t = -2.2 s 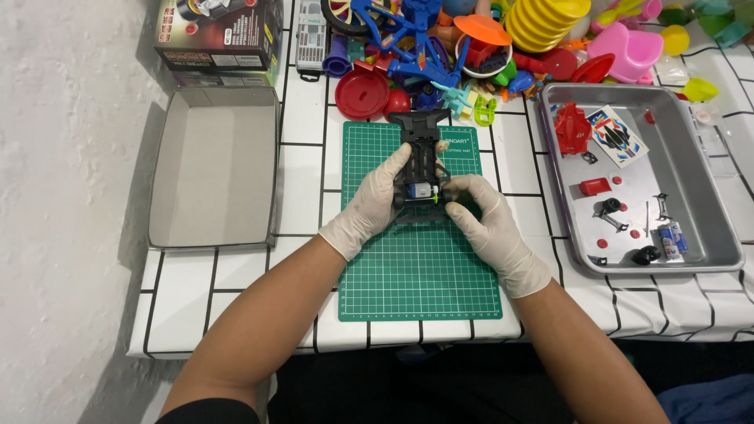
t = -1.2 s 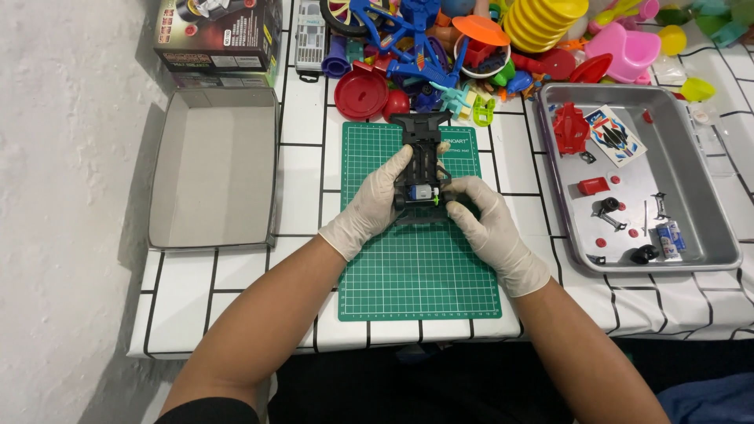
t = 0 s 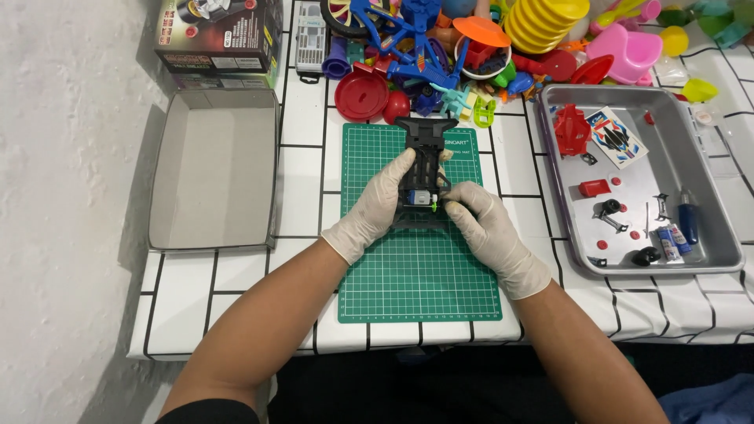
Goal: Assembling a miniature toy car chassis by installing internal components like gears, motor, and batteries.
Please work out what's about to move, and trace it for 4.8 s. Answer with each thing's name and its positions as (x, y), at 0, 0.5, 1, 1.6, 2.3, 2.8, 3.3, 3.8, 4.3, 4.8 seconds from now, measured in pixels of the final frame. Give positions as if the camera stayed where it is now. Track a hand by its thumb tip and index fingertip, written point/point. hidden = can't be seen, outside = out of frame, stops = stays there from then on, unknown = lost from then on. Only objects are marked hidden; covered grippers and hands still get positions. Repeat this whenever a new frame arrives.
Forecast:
black toy car chassis: (423, 171) (421, 169) (422, 169) (422, 170) (422, 170) (424, 170) (428, 174) (431, 179) (432, 181) (446, 209)
left hand: (421, 151)/(442, 154) (414, 146)/(437, 153) (414, 148)/(439, 151) (419, 149)/(442, 155) (422, 151)/(446, 156) (420, 147)/(444, 154) (420, 156)/(442, 156) (433, 167)/(452, 163) (431, 164)/(452, 171) (457, 193)/(470, 192)
right hand: (447, 201)/(440, 205) (445, 204)/(442, 200) (445, 204)/(441, 200) (446, 204)/(440, 203) (442, 206)/(439, 201) (448, 201)/(441, 201) (437, 218)/(436, 181) (440, 217)/(434, 195) (448, 209)/(439, 193) (456, 198)/(468, 158)

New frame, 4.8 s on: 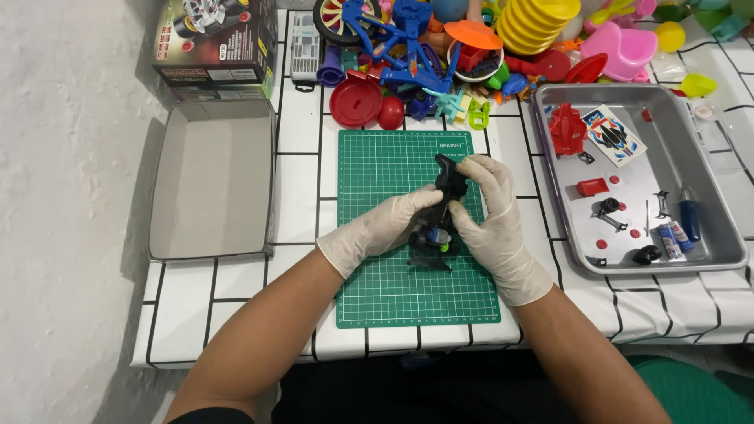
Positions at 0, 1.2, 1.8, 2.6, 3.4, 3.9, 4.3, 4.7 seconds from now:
black toy car chassis: (441, 212) (441, 213) (437, 201) (422, 176) (422, 185) (422, 186) (420, 185) (425, 182)
blue and white battery: (681, 236) (681, 236) (681, 236) (680, 229) (449, 155) (427, 167) (419, 165) (420, 167)
left hand: (450, 197)/(465, 195) (449, 198)/(462, 196) (434, 183)/(452, 187) (408, 156)/(440, 160) (412, 168)/(432, 169) (415, 164)/(435, 159) (416, 167)/(432, 156) (421, 170)/(434, 157)
right hand: (450, 201)/(461, 161) (460, 194)/(461, 170) (490, 179)/(487, 180) (668, 243)/(672, 245) (446, 171)/(458, 152) (428, 185)/(435, 170) (427, 194)/(426, 174) (424, 195)/(432, 181)

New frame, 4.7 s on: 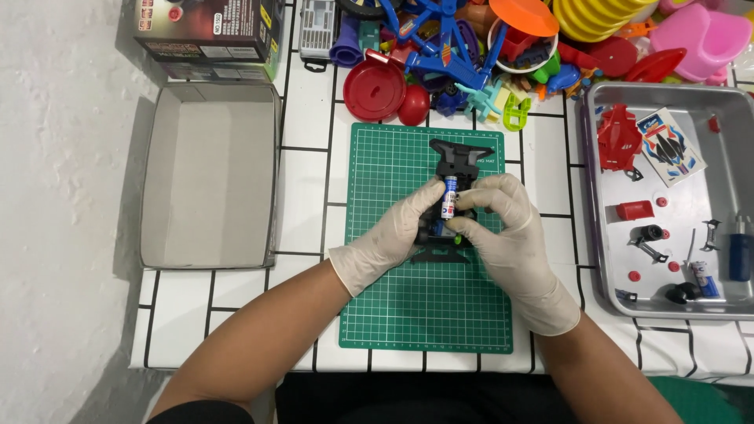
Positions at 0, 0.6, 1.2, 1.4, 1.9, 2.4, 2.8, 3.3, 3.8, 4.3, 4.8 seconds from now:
black toy car chassis: (450, 200) (451, 199) (453, 200) (454, 200) (457, 205) (458, 210) (458, 210) (456, 209) (459, 211) stops
blue and white battery: (449, 197) (448, 197) (449, 194) (450, 195) (455, 202) (456, 205) (460, 215) (464, 222) (462, 227) (451, 221) (455, 225)
blue and white battery: (705, 279) (705, 279) (705, 279) (705, 279) (705, 279) (705, 279) (705, 279) (704, 268) (703, 255) (504, 200) (483, 220)
left hand: (447, 188)/(462, 170) (455, 183)/(467, 164) (460, 187)/(470, 174) (464, 190)/(467, 172) (471, 195)/(480, 179) (472, 201)/(482, 190) (474, 210)/(481, 194) (460, 206)/(473, 201) (460, 210)/(475, 204) (464, 209)/(473, 192) (470, 215)/(483, 195)
right hand: (448, 220)/(459, 205) (446, 217)/(482, 184) (448, 213)/(474, 188) (453, 214)/(476, 187) (449, 216)/(468, 181) (470, 206)/(476, 176) (506, 219)/(505, 230) (700, 245)/(696, 224) (701, 266)/(702, 260) (492, 205)/(521, 182) (480, 221)/(502, 205)

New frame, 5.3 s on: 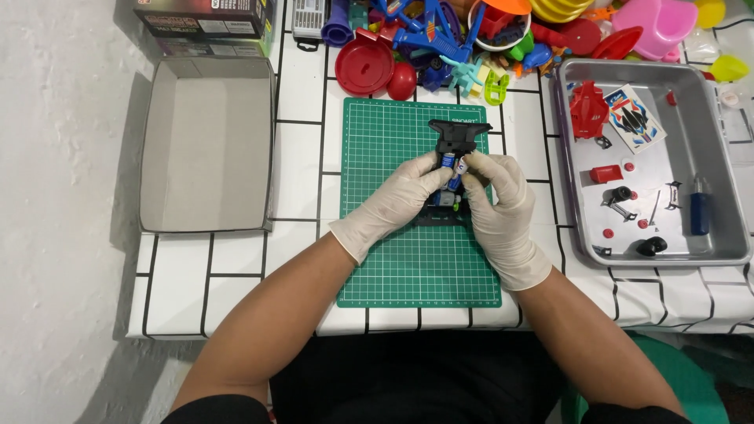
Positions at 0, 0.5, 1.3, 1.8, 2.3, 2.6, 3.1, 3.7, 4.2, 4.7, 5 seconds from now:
black toy car chassis: (450, 172) (451, 174) (456, 182) (451, 189) stops
blue and white battery: (445, 167) (445, 169) (449, 177) (447, 182) (448, 188) stops
blue and white battery: (457, 174) (455, 177) (465, 177) (461, 183) (463, 188) stops
left hand: (457, 169)/(469, 150) (460, 171)/(471, 149) (474, 192)/(468, 185) (470, 196)/(462, 184) (469, 200)/(460, 193) stops
right hand: (459, 172)/(468, 155) (461, 171)/(463, 153) (460, 178)/(470, 154) (454, 185)/(460, 168) (466, 170)/(470, 156) (466, 169)/(474, 161) stops

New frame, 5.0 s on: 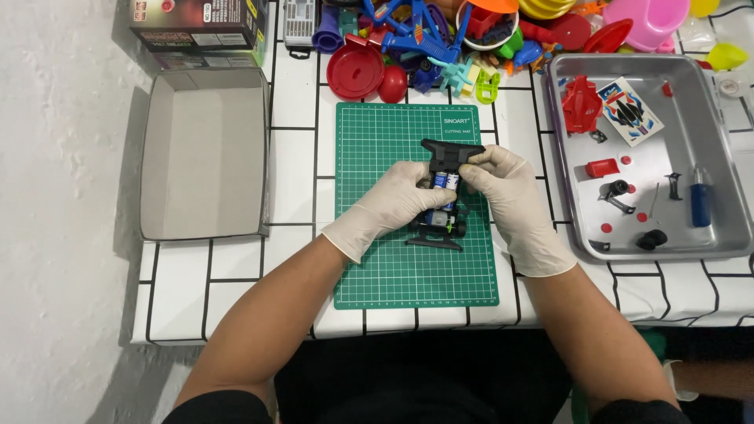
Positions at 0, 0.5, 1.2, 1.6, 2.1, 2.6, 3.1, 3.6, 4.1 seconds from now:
black toy car chassis: (443, 193) (443, 194) (443, 193) (444, 192) (432, 171) stops
blue and white battery: (438, 188) (438, 189) (438, 189) (439, 186) (426, 165) (432, 173) (433, 175) (433, 172) (434, 168)
blue and white battery: (450, 188) (450, 189) (450, 189) (451, 187) (438, 165) (442, 173) (443, 171) (470, 168) hidden
left hand: (458, 198)/(453, 192) (458, 199)/(453, 192) (459, 199)/(454, 192) (458, 198)/(454, 189) (450, 172)/(444, 160) (444, 165)/(446, 158) (445, 166)/(452, 159) (443, 164)/(450, 167) (435, 159)/(441, 158)
right hand: (457, 170)/(464, 162) (457, 171)/(464, 162) (453, 170)/(462, 161) (456, 164)/(459, 154) (453, 174)/(463, 152) (438, 186)/(443, 154) (435, 181)/(449, 158) (470, 160)/(480, 150) (425, 186)/(444, 175)

